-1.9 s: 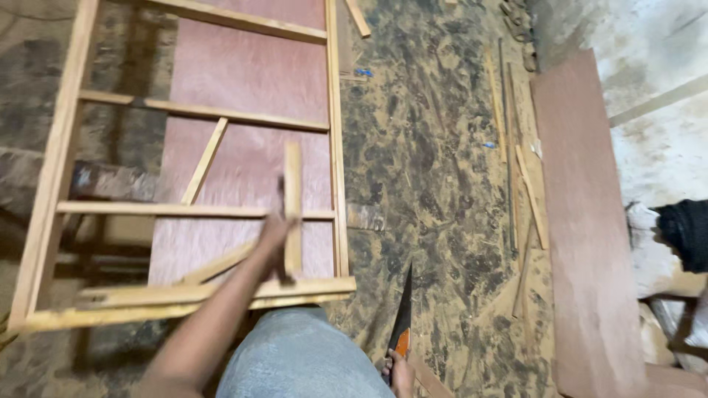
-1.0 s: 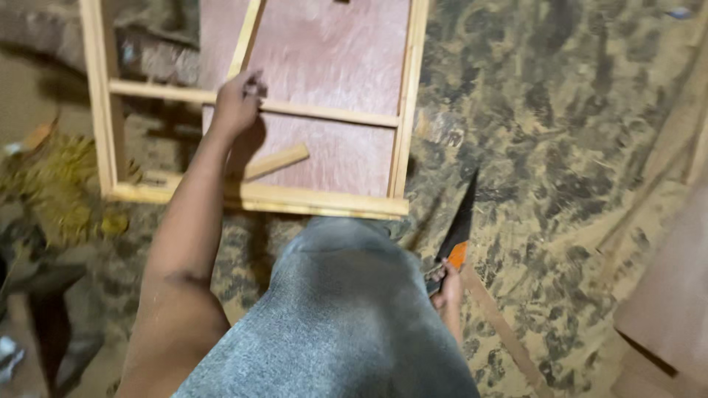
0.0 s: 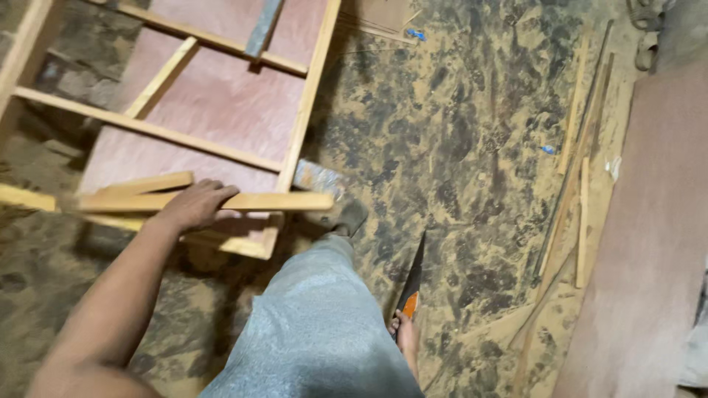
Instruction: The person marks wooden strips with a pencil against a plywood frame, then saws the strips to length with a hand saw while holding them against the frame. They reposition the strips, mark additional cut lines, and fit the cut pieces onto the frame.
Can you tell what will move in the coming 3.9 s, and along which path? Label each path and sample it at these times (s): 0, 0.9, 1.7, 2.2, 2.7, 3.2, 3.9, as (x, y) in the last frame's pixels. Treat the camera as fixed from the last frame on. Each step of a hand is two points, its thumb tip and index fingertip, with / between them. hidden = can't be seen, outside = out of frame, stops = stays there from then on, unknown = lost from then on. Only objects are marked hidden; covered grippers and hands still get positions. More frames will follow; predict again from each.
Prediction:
hand saw with orange handle: (412, 287) (468, 68) outside outside outside stops
long wooden strip with notched end: (205, 202) (378, 63) outside outside outside outside outside
left hand: (241, 216)/(236, 193) (385, 85)/(368, 89) outside outside outside outside (225, 26)/(210, 28)
right hand: (398, 303)/(396, 309) (471, 94)/(465, 107) outside outside outside outside outside

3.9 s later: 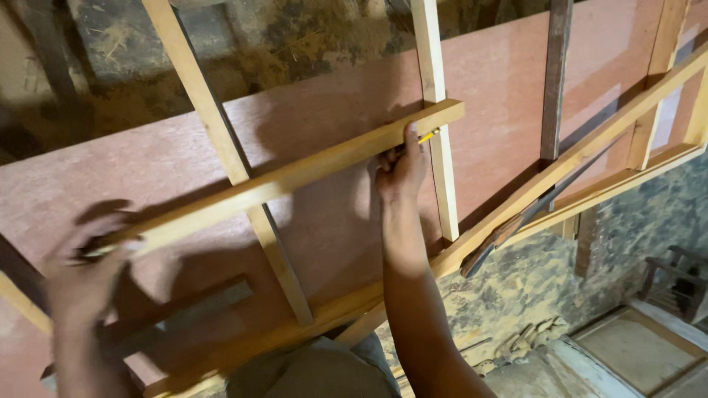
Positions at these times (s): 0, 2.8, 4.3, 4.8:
yellow pencil: (418, 142) (439, 87) (210, 36) (232, 33)
right hand: (414, 123)/(398, 126) (450, 81)/(429, 90) (201, 84)/(212, 89) (211, 83)/(220, 88)

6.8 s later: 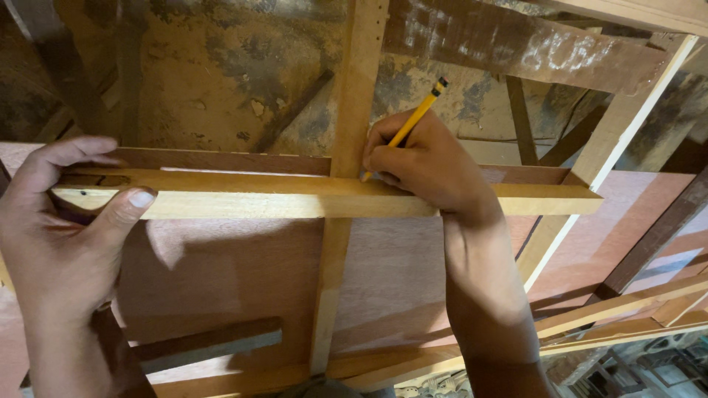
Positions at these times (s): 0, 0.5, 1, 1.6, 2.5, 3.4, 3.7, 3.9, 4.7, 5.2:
hand saw with orange handle: (566, 340) (566, 340) (566, 340) (566, 340) (494, 386) outside outside outside outside outside
long wooden strip with notched end: (326, 197) (331, 195) (366, 171) (387, 156) outside outside outside outside outside outside
yellow pencil: (407, 127) (409, 124) (533, 296) (379, 335) (379, 335) (379, 335) (379, 335) (379, 335) hidden hidden
left hand: (154, 188)/(106, 148) (151, 184)/(106, 145) (174, 216)/(146, 156) (250, 239)/(244, 186) outside outside outside outside outside outside
right hand: (366, 160)/(372, 171) (375, 153)/(379, 163) (466, 257)/(464, 241) (405, 347)/(418, 345) (441, 388)/(445, 385) outside outside outside outside outside

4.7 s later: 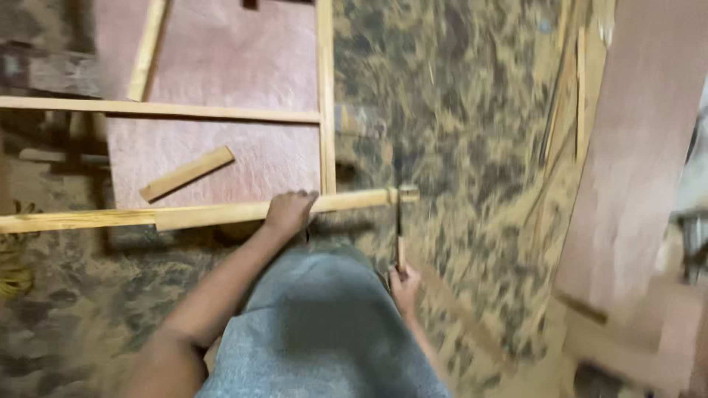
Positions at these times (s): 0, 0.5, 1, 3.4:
hand saw with orange handle: (399, 216) (360, 223) (377, 219) (356, 261)
long wooden strip with notched end: (288, 208) (298, 201) (308, 203) hidden
left hand: (314, 216)/(311, 198) (325, 213)/(316, 195) (335, 214)/(323, 195) unknown
right hand: (391, 264)/(393, 270) (348, 291)/(350, 301) (357, 291)/(358, 303) (374, 334)/(362, 349)

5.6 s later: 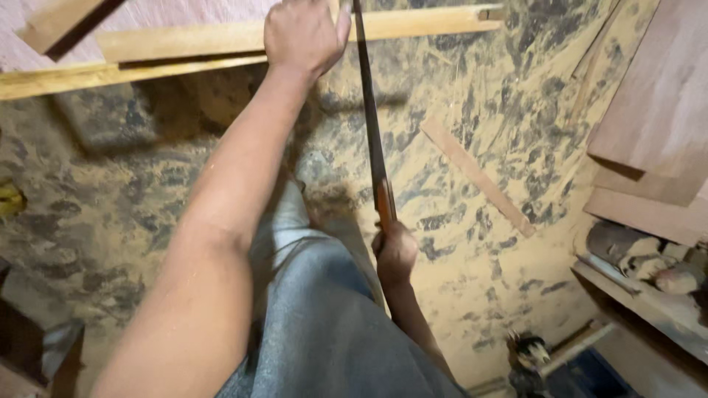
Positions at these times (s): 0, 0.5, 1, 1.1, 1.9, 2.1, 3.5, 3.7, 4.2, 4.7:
hand saw with orange handle: (371, 116) (372, 92) (366, 51) (365, 36) (367, 83) (369, 99) (368, 77) (374, 124) (375, 139) (373, 119)
left hand: (350, 7)/(318, 15) (344, 7)/(322, 18) (350, 18)/(321, 22) (347, 17)/(316, 16) outside/(311, 10) outside/(310, 5) stops
right hand: (395, 215)/(378, 219) (394, 194)/(382, 205) (379, 121)/(356, 129) (378, 119)/(356, 129) (403, 175)/(394, 177) (395, 193)/(373, 197) (380, 170)/(381, 162) (392, 210)/(383, 214) (401, 228)/(381, 219) (392, 210)/(381, 201)

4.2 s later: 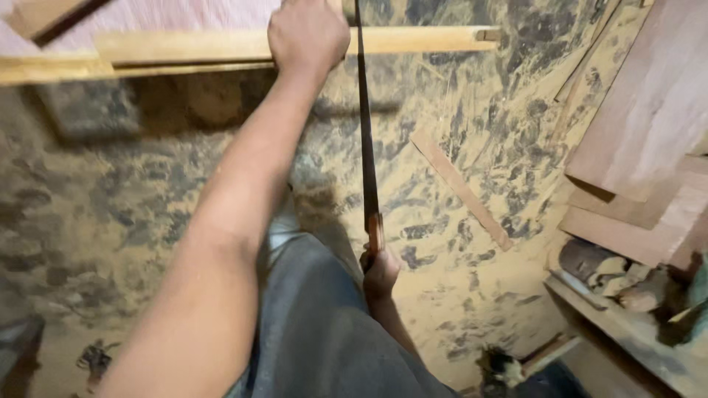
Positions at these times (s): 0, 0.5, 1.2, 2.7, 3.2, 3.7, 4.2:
hand saw with orange handle: (367, 149) (366, 130) (371, 26) (357, 29) (359, 114) (360, 83) (361, 71)
left hand: (329, 8)/(318, 17) (329, 10)/(316, 20) (334, 22)/(320, 24) (322, 5)/(312, 16) (325, 7)/(317, 17) (327, 10)/(319, 23) (330, 12)/(321, 25)
right hand: (388, 238)/(368, 229) (379, 220)/(368, 210) (378, 113)/(358, 122) (343, 113)/(353, 123) (353, 204)/(359, 206) (357, 176)/(361, 174) (356, 159)/(361, 164)

